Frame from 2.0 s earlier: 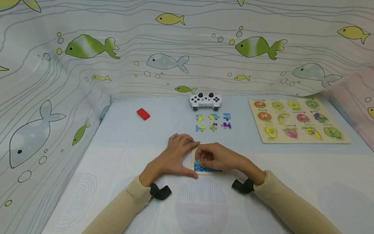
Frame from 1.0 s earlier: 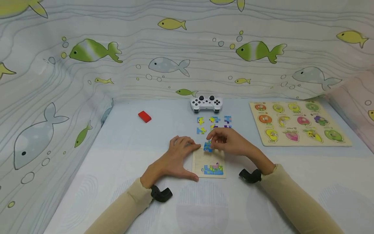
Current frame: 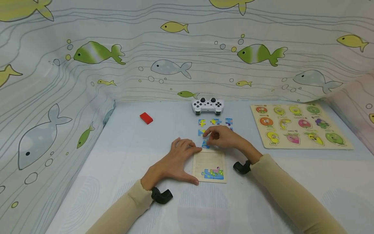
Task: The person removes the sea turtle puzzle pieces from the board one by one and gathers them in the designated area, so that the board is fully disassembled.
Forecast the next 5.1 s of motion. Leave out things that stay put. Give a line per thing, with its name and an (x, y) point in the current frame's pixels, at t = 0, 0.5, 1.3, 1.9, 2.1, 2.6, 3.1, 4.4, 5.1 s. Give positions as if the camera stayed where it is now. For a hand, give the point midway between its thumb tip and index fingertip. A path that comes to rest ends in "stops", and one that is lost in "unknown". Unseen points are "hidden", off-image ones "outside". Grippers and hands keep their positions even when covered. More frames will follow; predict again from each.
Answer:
right hand: (202, 141) (202, 145) (198, 143) (208, 148) (210, 154) (211, 165) (206, 172) stops

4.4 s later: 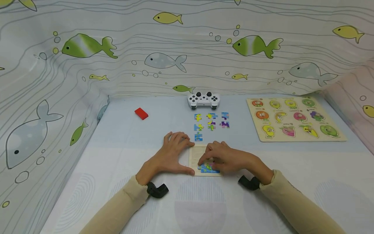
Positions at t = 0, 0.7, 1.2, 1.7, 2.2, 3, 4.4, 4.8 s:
blue and green jigsaw piece: (205, 168) (205, 168) (205, 168) (203, 167) (208, 152) (214, 140) stops
right hand: (202, 167) (202, 168) (201, 167) (202, 165) (206, 150) (213, 138) stops

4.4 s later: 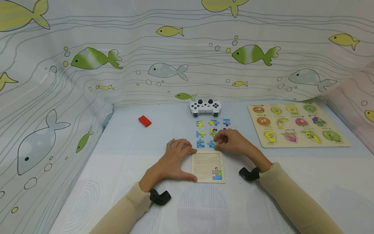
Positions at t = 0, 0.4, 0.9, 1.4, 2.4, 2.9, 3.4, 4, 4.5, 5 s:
right hand: (212, 146) (213, 145) (213, 144) (213, 144) (207, 167) (209, 176) (212, 179) stops

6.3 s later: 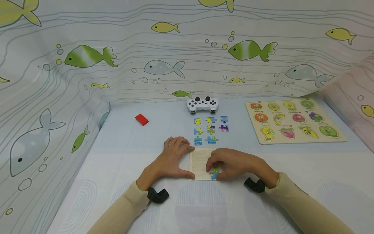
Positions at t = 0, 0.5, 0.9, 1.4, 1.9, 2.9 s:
pink, green and blue jigsaw piece: (214, 174) (217, 173) (218, 174) (217, 174) (218, 166) (228, 141)
right hand: (209, 177) (210, 177) (213, 179) (211, 179) (211, 169) (222, 144)

